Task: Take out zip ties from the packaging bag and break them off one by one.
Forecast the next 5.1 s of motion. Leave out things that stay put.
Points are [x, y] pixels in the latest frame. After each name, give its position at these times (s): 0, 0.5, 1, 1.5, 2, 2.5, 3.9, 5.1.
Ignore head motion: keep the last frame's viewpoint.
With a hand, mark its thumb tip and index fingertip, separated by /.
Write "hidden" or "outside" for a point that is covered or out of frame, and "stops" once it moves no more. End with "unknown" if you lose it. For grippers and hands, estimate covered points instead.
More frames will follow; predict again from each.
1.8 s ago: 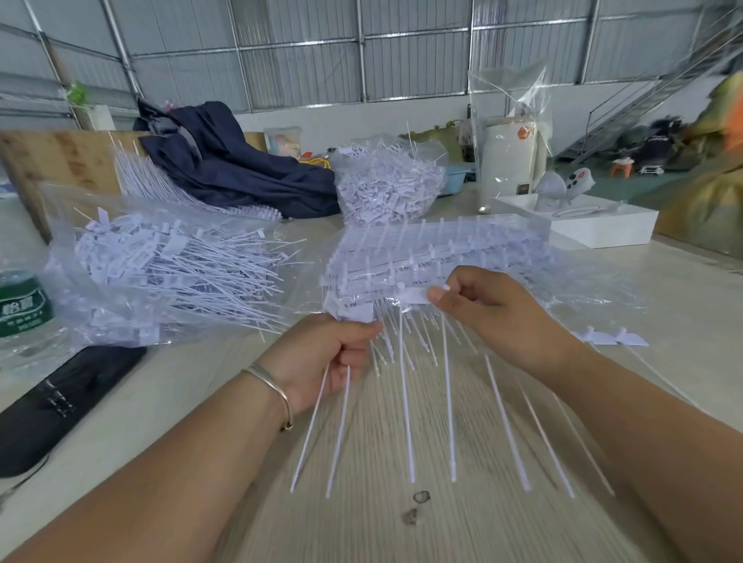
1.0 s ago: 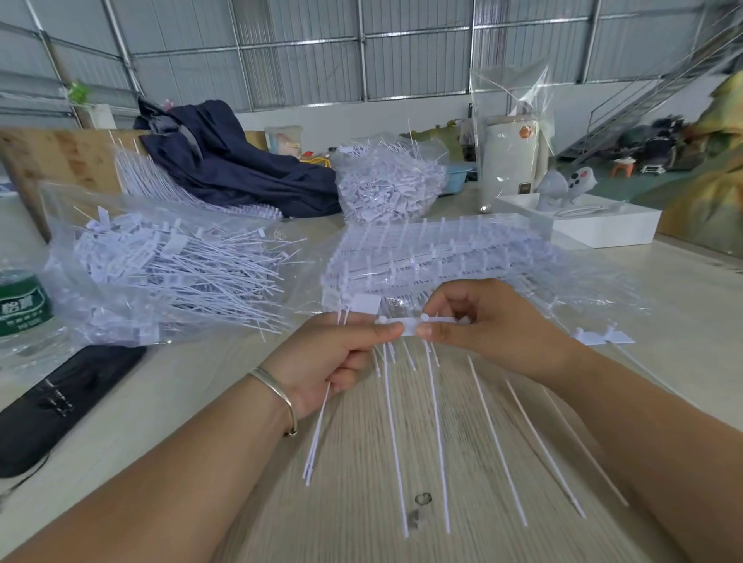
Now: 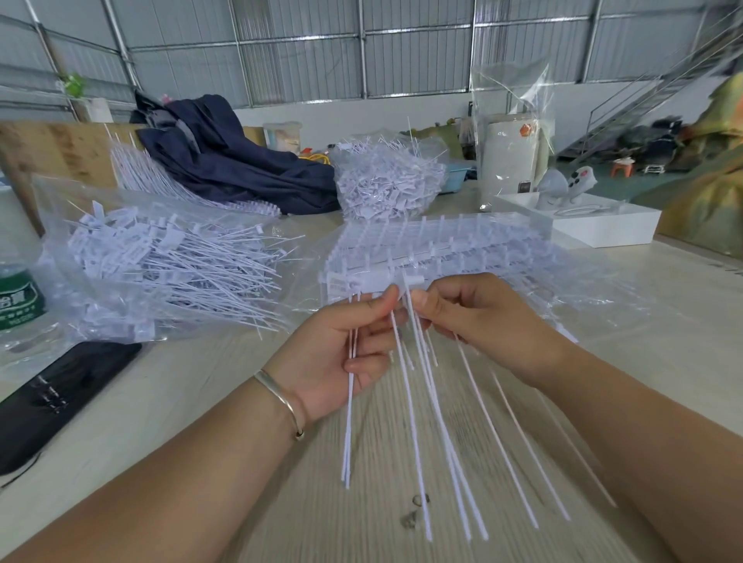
strip of white zip ties: [459, 352] [475, 345] [475, 368] [465, 353] [461, 365] [464, 364] [478, 367] [449, 373]
bunch of loose white zip ties: [352, 366] [332, 365] [342, 382] [340, 376] [356, 375] [345, 381] [343, 390] [360, 365]
left hand: [404, 295]/[404, 304] [390, 312]/[367, 316] [391, 291]/[385, 323] [394, 301]/[386, 317] [405, 319]/[410, 327] [403, 326]/[396, 332] [378, 296]/[371, 339] [415, 312]/[410, 319]
right hand: [412, 294]/[426, 330] [424, 295]/[441, 321] [407, 327]/[450, 342] [422, 308]/[443, 324] [414, 300]/[433, 336] [421, 309]/[456, 321] [414, 321]/[465, 334] [417, 300]/[447, 336]

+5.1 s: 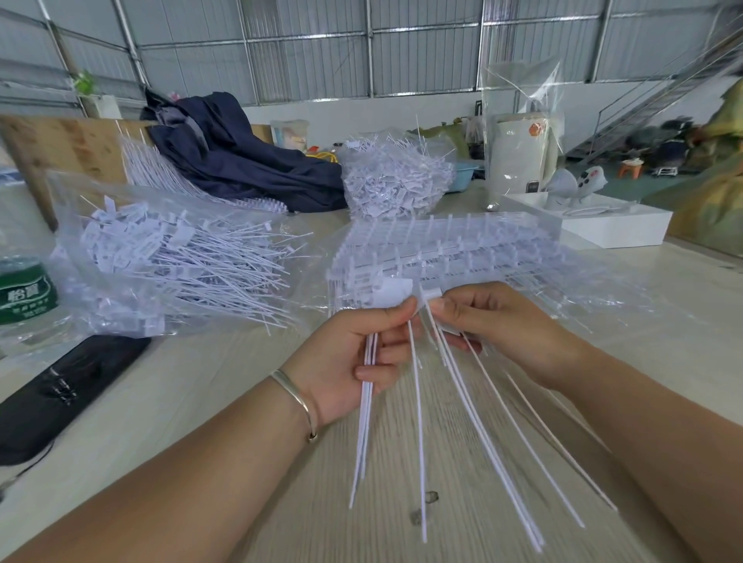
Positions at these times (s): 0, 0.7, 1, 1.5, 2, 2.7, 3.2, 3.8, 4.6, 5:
strip of white zip ties: [459, 371] [486, 360] [483, 362] [472, 362] [459, 376] [478, 357] [510, 373] [473, 368] [449, 354] [451, 369]
bunch of loose white zip ties: [369, 362] [363, 359] [362, 378] [358, 377] [374, 375] [353, 373] [371, 336] [350, 383] [345, 374] [368, 370]
left hand: [425, 309]/[420, 317] [396, 300]/[390, 311] [406, 301]/[395, 326] [407, 321]/[388, 324] [438, 328]/[442, 329] [412, 320]/[390, 317] [395, 352]/[375, 357] [412, 301]/[389, 340] [406, 313]/[397, 316] [426, 322]/[423, 323]
right hand: [427, 298]/[457, 335] [431, 316]/[464, 326] [433, 316]/[463, 327] [436, 312]/[448, 323] [427, 320]/[426, 334] [440, 312]/[434, 302] [452, 347]/[455, 350] [449, 324]/[442, 325] [446, 301]/[448, 313] [428, 313]/[422, 333]

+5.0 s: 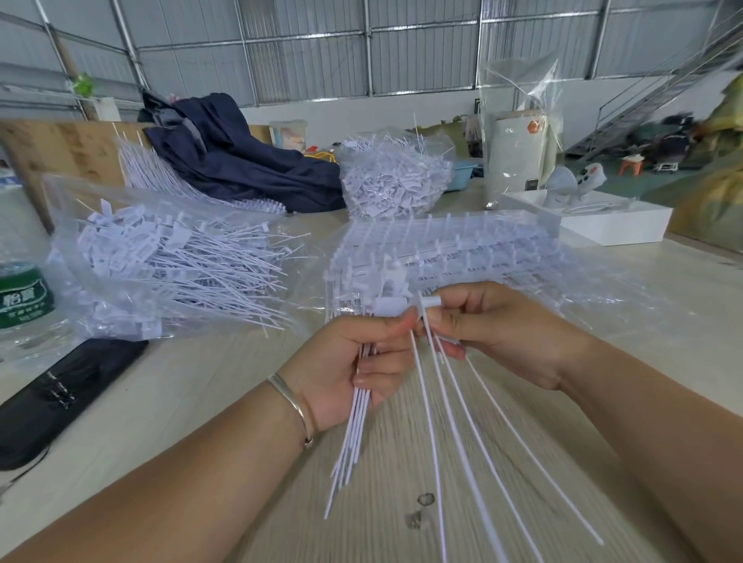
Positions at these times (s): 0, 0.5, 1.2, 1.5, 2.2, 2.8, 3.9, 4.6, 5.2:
strip of white zip ties: [447, 369] [478, 354] [451, 362] [436, 367] [432, 366] [475, 362] [456, 373] [428, 347] [441, 356]
bunch of loose white zip ties: [363, 371] [342, 360] [349, 380] [347, 379] [370, 372] [351, 374] [344, 374] [338, 351] [362, 352]
left hand: [421, 322]/[419, 323] [391, 298]/[369, 310] [380, 296]/[392, 334] [416, 330]/[401, 334] [423, 311]/[413, 318] [416, 335]/[400, 328] [413, 301]/[393, 351] [393, 292]/[374, 321] [422, 295]/[415, 318]
right hand: [423, 313]/[418, 333] [444, 304]/[456, 309] [434, 318]/[425, 316] [439, 313]/[417, 306] [425, 300]/[411, 317] [444, 321]/[435, 325] [423, 325]/[421, 330] [451, 285]/[450, 302] [441, 301]/[442, 304]

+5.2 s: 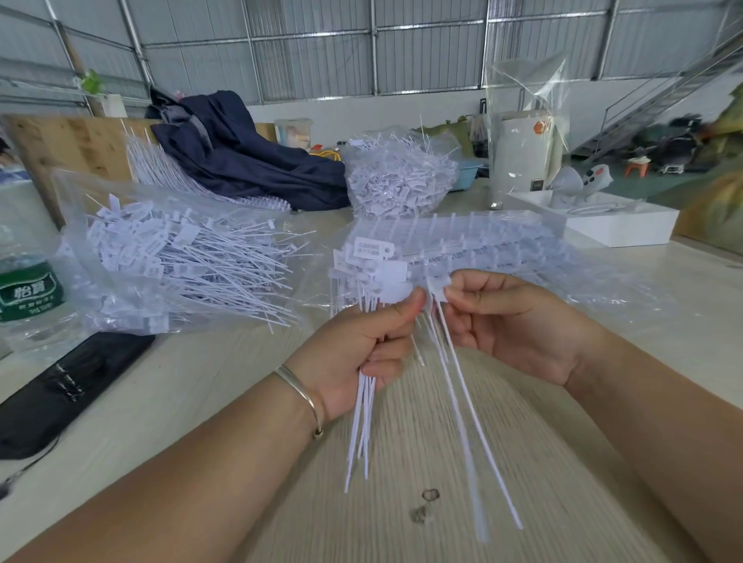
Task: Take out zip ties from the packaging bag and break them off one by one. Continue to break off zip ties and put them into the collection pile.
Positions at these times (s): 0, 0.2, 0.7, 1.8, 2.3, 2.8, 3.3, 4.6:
bunch of loose white zip ties: [368, 348] [359, 347] [363, 349] [382, 353] [351, 313] [354, 293] [341, 188] hidden
left hand: [428, 293]/[421, 315] [428, 312]/[424, 327] [427, 318]/[395, 333] [425, 299]/[416, 314] [372, 246]/[366, 302] [399, 262]/[397, 306] [345, 248]/[370, 291] [301, 278]/[322, 290]
right hand: [448, 299]/[448, 303] [455, 283]/[451, 287] [433, 300]/[425, 316] [419, 296]/[442, 318] [378, 360]/[363, 326] [380, 331]/[395, 363] [354, 213]/[371, 262] [290, 239]/[295, 216]

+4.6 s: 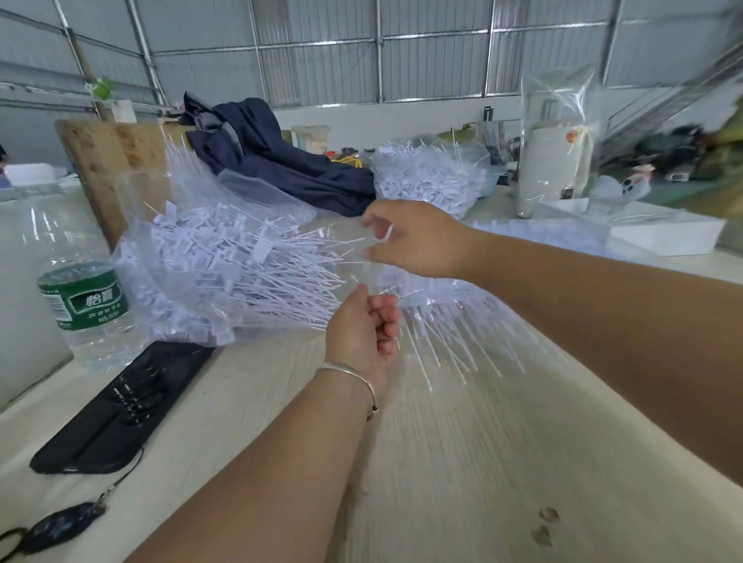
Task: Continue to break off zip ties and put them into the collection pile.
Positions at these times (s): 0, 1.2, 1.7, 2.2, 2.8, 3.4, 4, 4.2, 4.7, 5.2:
strip of white zip ties: hidden hidden [490, 305] [496, 313] [530, 352] [638, 369] [687, 259] [610, 303] [583, 329] [598, 349]
left hand: [368, 288]/[394, 301] [415, 312]/[418, 315] [426, 298]/[396, 286] [458, 314]/[439, 320] [463, 317]/[456, 326] [430, 334]/[427, 330] [425, 286]/[421, 322] [415, 262]/[440, 297] [452, 306]/[450, 312] [467, 322]/[471, 322]
right hand: [361, 248]/[362, 225] [503, 325]/[504, 289] [501, 325]/[501, 287] [493, 337]/[500, 301] [499, 319]/[509, 324] [548, 330]/[642, 311] [663, 192]/[649, 219] [600, 257]/[581, 273] [510, 282]/[516, 285] [496, 303]/[539, 323]

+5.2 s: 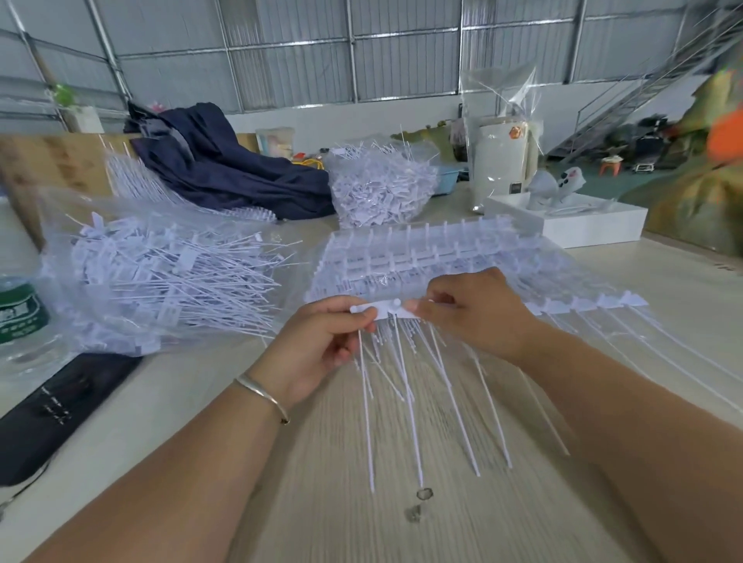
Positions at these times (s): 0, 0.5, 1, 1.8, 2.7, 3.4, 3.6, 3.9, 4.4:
strip of white zip ties: [493, 337] [502, 330] [495, 324] [500, 326] [502, 346] [491, 344] [489, 355] [484, 360] [470, 340]
small bunch of white zip ties: hidden hidden hidden [329, 372] hidden [322, 371] [325, 379] [327, 378] [357, 367]
left hand: [377, 317]/[378, 317] [398, 311]/[389, 302] [392, 293]/[385, 311] [379, 306]/[382, 313] [393, 343]/[380, 349] [392, 320]/[360, 313] [364, 289]/[361, 325] [399, 318]/[371, 326] [403, 285]/[377, 299]
right hand: [405, 297]/[446, 315] [403, 286]/[445, 309] [404, 276]/[458, 299] [414, 298]/[408, 293] [417, 327]/[415, 330] [415, 292]/[430, 301] [399, 307]/[417, 319] [395, 320]/[395, 318] [408, 289]/[432, 316]

